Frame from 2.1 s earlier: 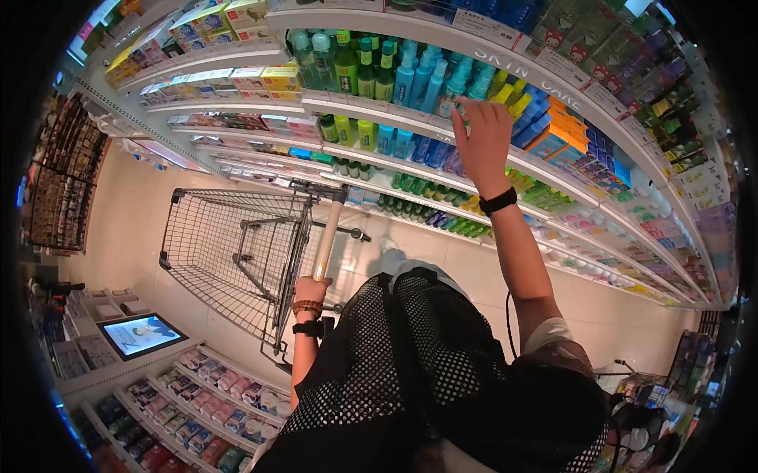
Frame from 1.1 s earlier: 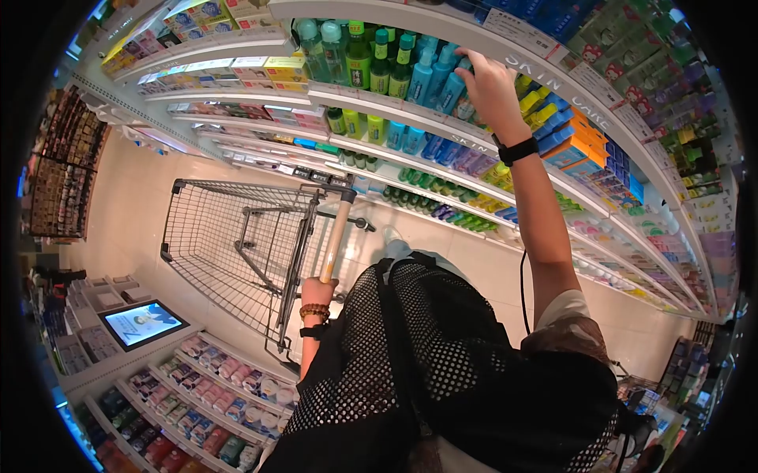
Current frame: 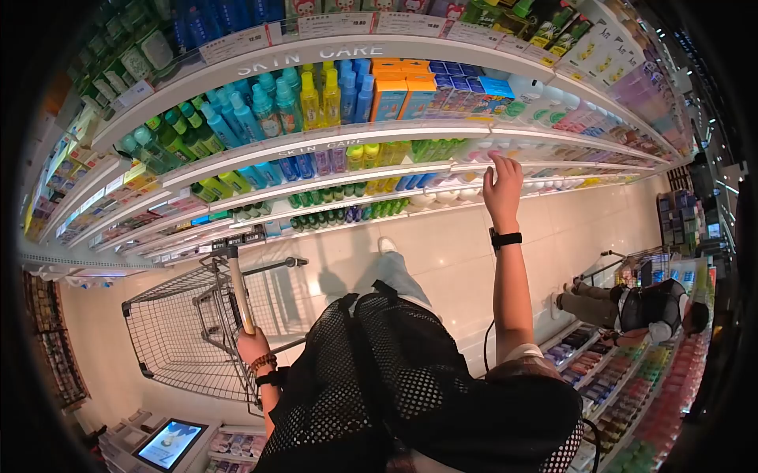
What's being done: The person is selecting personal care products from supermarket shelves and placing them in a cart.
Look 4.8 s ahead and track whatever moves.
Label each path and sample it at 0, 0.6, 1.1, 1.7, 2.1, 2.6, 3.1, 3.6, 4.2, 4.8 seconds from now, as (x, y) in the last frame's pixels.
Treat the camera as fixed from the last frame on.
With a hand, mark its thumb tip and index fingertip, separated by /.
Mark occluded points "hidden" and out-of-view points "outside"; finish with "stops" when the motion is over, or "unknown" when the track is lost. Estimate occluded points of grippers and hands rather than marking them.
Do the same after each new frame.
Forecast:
wire shopping cart: (195, 329) (222, 327) (243, 321) (260, 311) (267, 312) (271, 311) (274, 311) (274, 314) (274, 314) (268, 299)
blue cartoon box with yellow tab: (493, 101) (501, 100) (504, 101) (532, 123) (511, 110) (500, 102) (504, 107) (536, 165) (268, 319) (301, 269)
blue cartoon box with yellow tab: (496, 88) (500, 85) (501, 89) (523, 112) (503, 99) (490, 87) (496, 87) (492, 102) stops
left hand: (253, 329)/(246, 333) (289, 321)/(278, 327) (328, 308)/(318, 313) (358, 298)/(354, 300) (380, 295)/(376, 299) (387, 296)/(380, 301) (392, 297)/(385, 301) (395, 284)/(377, 266) (289, 318)/(284, 319) (312, 276)/(313, 285)
right hand: (492, 166)/(492, 151) (503, 97)/(499, 74) (511, 107)/(504, 82) (541, 131)/(540, 105) (519, 114)/(512, 93) (505, 105)/(501, 82) (509, 114)/(512, 96) (525, 169)/(524, 155) (381, 284)/(368, 272) (375, 296)/(377, 292)

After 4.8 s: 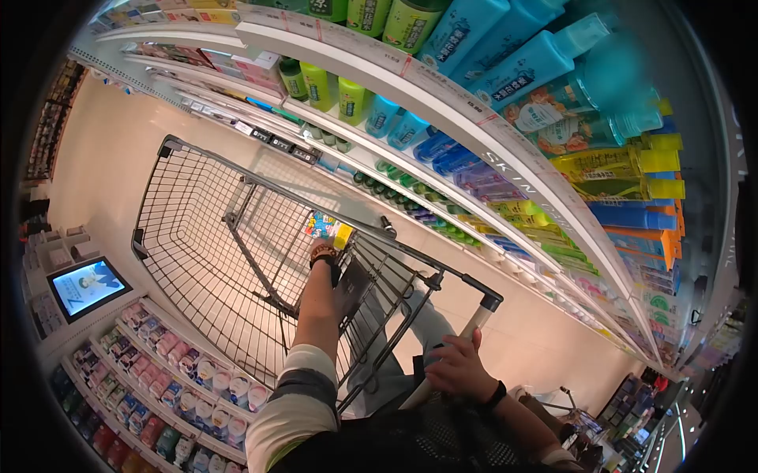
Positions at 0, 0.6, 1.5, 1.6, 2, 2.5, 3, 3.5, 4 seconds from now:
wire shopping cart: (272, 254) (236, 264) (236, 264) (236, 264) (262, 275) (262, 262) (250, 311) stops
blue cartoon box with yellow tab: (327, 229) (308, 242) stops
purple patterned box: (668, 270) (668, 270) (518, 341) (469, 331) (289, 271) (318, 242) (295, 259) stops
purple patterned box: (654, 249) (654, 249) (654, 249) (654, 249) (654, 249) (654, 249) (654, 249) (620, 349) (298, 327)
left hand: (331, 243)/(325, 251) (278, 311)/(277, 303) (528, 406)/(527, 364) (460, 394)/(441, 353) (298, 276)/(290, 277) (311, 267)/(313, 268) (290, 336)/(288, 325) (531, 405)/(534, 386) (305, 352)/(283, 352)
right hand: (425, 372)/(431, 370) (663, 302)/(687, 292) (579, 391)/(591, 348) (543, 395)/(556, 349) (420, 377)/(411, 360) (407, 373)/(396, 356) (667, 281)/(694, 274) (654, 362)/(661, 344) (439, 392)/(443, 362)

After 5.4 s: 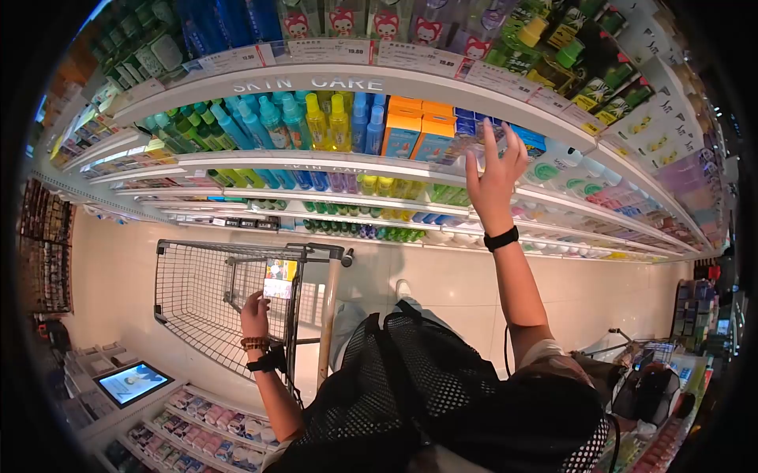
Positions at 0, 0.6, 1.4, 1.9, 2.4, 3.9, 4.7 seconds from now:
wire shopping cart: (235, 298) (235, 298) (235, 298) (218, 292) (217, 273) (239, 352) (213, 319)
purple patterned box: (461, 137) (432, 214) (277, 292) (293, 310) (292, 297) hidden (273, 309)
light blue box with orange top: (432, 141) (432, 141) (432, 141) hidden hidden (395, 237) (243, 320)
left hand: (271, 290)/(269, 280) (451, 253)/(439, 209) (284, 305)/(260, 299) (287, 311)/(284, 316) (290, 315)/(288, 319) (369, 259)/(403, 249) (244, 327)/(239, 328)
right hand: (465, 148)/(474, 122) (463, 209)/(474, 191) (321, 304)/(307, 289) (326, 318)/(323, 310) (315, 314)/(305, 307) (424, 237)/(451, 176) (310, 318)/(301, 310)

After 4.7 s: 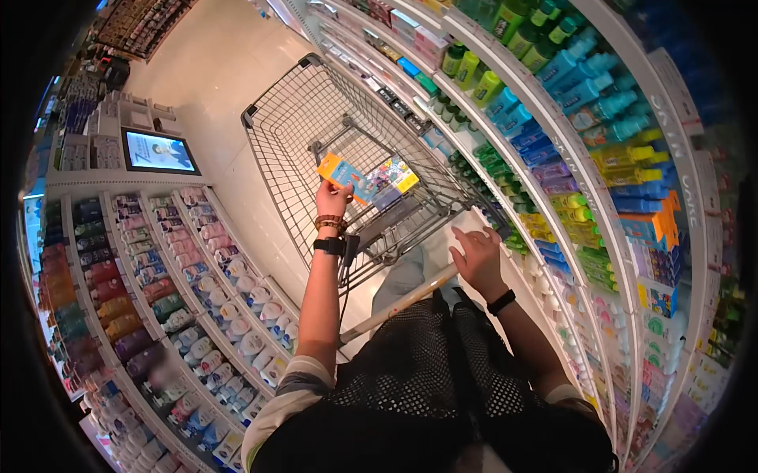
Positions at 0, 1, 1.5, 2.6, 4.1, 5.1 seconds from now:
wire shopping cart: (343, 166) (368, 142) (340, 156) (340, 156) (372, 138) (339, 145)
light blue box with orange top: (347, 180) (367, 185) hidden (358, 187) stops
light blue box with orange top: (648, 228) (648, 228) (648, 228) (558, 260) (363, 189) (382, 204)
blue spray bottle: (638, 206) (638, 206) (638, 206) (638, 206) (638, 206) (643, 241)
left hand: (347, 189)/(338, 185) (346, 216)/(350, 213) (407, 209)/(402, 195) (571, 275)/(581, 296) (353, 217)/(352, 205) (540, 212)/(551, 195)
right hand: (461, 257)/(460, 243) (465, 230)/(466, 208) (645, 230)/(666, 229) (590, 265)/(586, 227) (455, 233)/(452, 221) (642, 246)/(653, 245)

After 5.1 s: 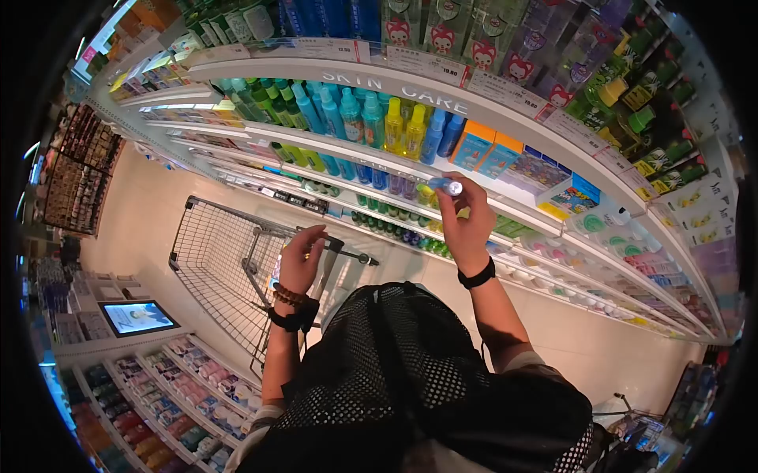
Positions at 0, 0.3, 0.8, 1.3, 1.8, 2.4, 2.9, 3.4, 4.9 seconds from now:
blue spray bottle: (445, 186) (357, 226) (320, 252) (326, 246) (321, 257) (327, 254) (328, 249) (243, 274) hidden
left hand: (333, 240)/(334, 222) (353, 252)/(359, 226) (325, 267)/(337, 253) (335, 262)/(325, 243) (318, 261)/(345, 260) (329, 263)/(347, 256) (338, 263)/(343, 253) (241, 268)/(239, 267) (256, 282)/(259, 279)
right hand: (432, 195)/(449, 181) (376, 192)/(367, 185) (334, 207)/(325, 209) (328, 218)/(323, 228) (333, 218)/(316, 230) (337, 221)/(319, 212) (330, 226)/(321, 230) (298, 266)/(297, 244) (359, 200)/(356, 180)

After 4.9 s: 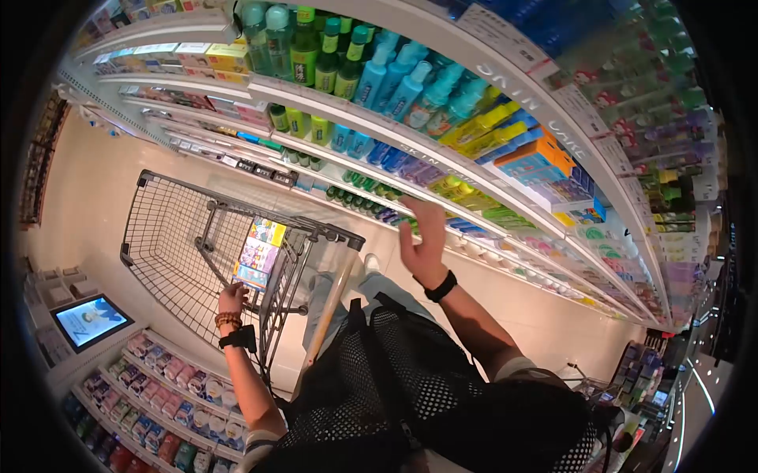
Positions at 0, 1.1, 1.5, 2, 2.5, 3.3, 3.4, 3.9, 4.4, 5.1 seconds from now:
wire shopping cart: (219, 260) (219, 260) (219, 260) (207, 277) (209, 254) (204, 259) stops
blue spray bottle: (507, 144) (468, 250) (417, 249) (224, 303) (250, 298) (240, 301) stops
yellow spray bottle: (489, 140) (489, 140) (489, 140) (489, 140) (489, 140) (489, 140) (489, 140) (475, 216) (401, 235) (245, 288)
left hand: (243, 286)/(244, 280) (484, 290)/(488, 259) (419, 280)/(422, 252) (230, 301)/(227, 306) (253, 295)/(252, 298) (217, 273)/(220, 269) (215, 276)/(217, 269) (395, 250)/(396, 220) (390, 276)/(392, 238) (231, 300)/(232, 300)
right hand: (425, 205)/(430, 182) (515, 219)/(505, 189) (435, 231)/(414, 210) (326, 296)/(312, 287) (324, 292)/(315, 278) (476, 150)/(502, 139) (502, 135)/(529, 129) (483, 202)/(487, 190) (433, 213)/(414, 194) (307, 304)/(290, 286)

